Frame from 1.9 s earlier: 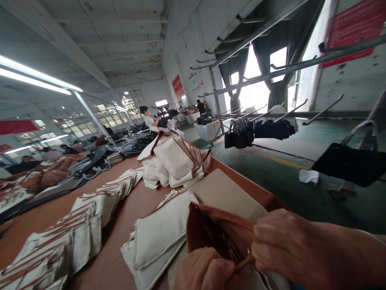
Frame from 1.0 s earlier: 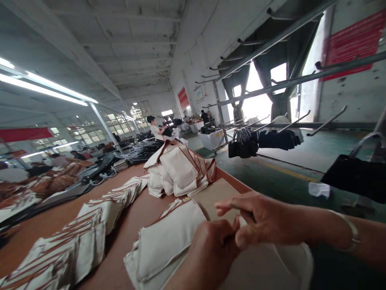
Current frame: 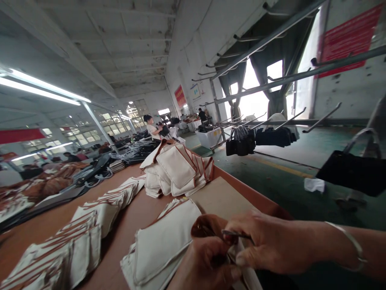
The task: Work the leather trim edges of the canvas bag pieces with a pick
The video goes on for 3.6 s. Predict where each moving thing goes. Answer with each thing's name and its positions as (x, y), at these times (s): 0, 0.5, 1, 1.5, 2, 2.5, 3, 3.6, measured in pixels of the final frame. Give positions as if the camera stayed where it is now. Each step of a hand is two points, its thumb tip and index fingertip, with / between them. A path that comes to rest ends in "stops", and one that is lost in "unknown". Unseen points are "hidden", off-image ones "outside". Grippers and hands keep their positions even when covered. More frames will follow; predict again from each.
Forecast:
pick with red handle: (242, 236) (246, 227) (252, 223) (254, 227) (253, 224) (254, 245) (252, 228) (252, 228)
cream canvas pouch with brown trim: (232, 256) (241, 268) (247, 265) (248, 269) (251, 266) (244, 271) (246, 273) (240, 267)
left hand: (248, 272)/(239, 280) (236, 252)/(237, 259) (223, 253)/(232, 243) (225, 248)/(229, 255) (226, 259)/(232, 251) (225, 253)/(232, 255) (238, 255)/(240, 258) (239, 248)/(234, 259)
right hand: (247, 264)/(238, 252) (246, 257)/(246, 252) (244, 245)/(241, 249) (251, 257)/(240, 251) (250, 247)/(241, 248) (256, 268)/(253, 263) (250, 260)/(246, 251) (248, 254)/(247, 252)

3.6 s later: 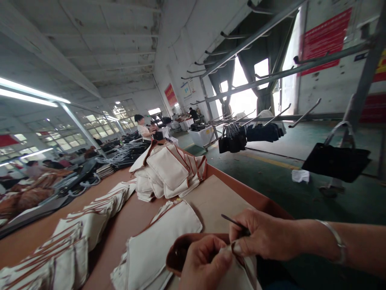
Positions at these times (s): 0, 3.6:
pick with red handle: (243, 228) (181, 157)
cream canvas pouch with brown trim: (232, 270) (153, 148)
left hand: (231, 251)/(226, 261) (170, 237)/(164, 228)
right hand: (239, 255)/(239, 253) (167, 151)/(169, 152)

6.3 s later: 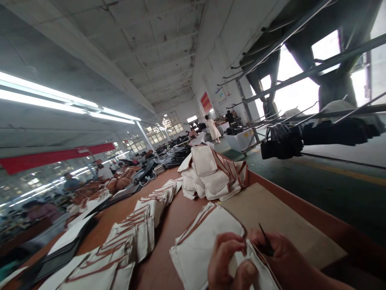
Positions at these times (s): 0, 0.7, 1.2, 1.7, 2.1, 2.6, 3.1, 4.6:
pick with red handle: (267, 242) (282, 236) (280, 243) (287, 240) (288, 235) (288, 238) (289, 252) (284, 280)
cream canvas pouch with brown trim: (253, 270) (265, 262) (278, 269) (280, 261) (273, 261) (274, 269) (269, 271) (265, 274)
left hand: (253, 271)/(245, 252) (247, 251)/(238, 244) (264, 262)/(261, 266) (276, 261)/(276, 279) (273, 268)/(264, 257) unknown
right hand: (249, 260)/(253, 262) (270, 236)/(272, 241) (279, 246)/(282, 254) (288, 255)/(286, 261) (288, 256)/(280, 260) (295, 277)/(278, 267) (302, 287)/outside outside

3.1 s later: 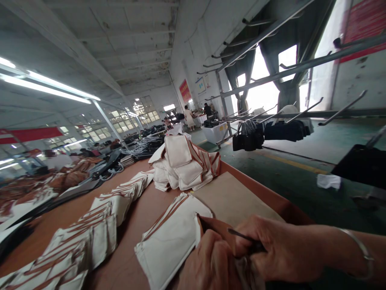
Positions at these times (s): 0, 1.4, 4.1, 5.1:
pick with red handle: (251, 240) (245, 270) (240, 230) (243, 237)
cream canvas pouch with brown trim: (232, 262) (229, 267) (239, 269) (241, 282)
right hand: (260, 272)/(260, 277) (256, 285)/(264, 281) (241, 252)/(237, 255) (251, 271)/(250, 270)

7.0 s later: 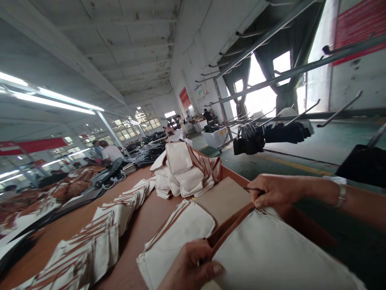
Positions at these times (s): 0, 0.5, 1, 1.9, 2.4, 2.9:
pick with red handle: (258, 190) (234, 229) (242, 213) (247, 227) (246, 230) (245, 232)
cream canvas pouch with brown trim: (271, 256) (244, 267) (233, 254) (240, 257) (239, 261) (239, 262)
left hand: (227, 266)/(216, 278) (224, 249)/(220, 272) (238, 280)/(226, 267) (244, 261)/(244, 274) (240, 252)/(239, 268) (238, 251)/(237, 265)
right hand: (253, 205)/(256, 207) (238, 262)/(234, 254) (241, 220)/(236, 221) (243, 242)/(247, 247) (248, 274)/(243, 246) (248, 258)/(243, 251)

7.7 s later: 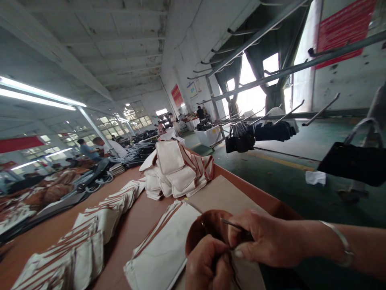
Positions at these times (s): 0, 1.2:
pick with red handle: (241, 229) (252, 249)
cream canvas pouch with brown trim: (232, 259) (228, 270)
left hand: (224, 253)/(230, 264) (227, 271)/(236, 274)
right hand: (246, 258)/(238, 252) (255, 263)/(247, 271)

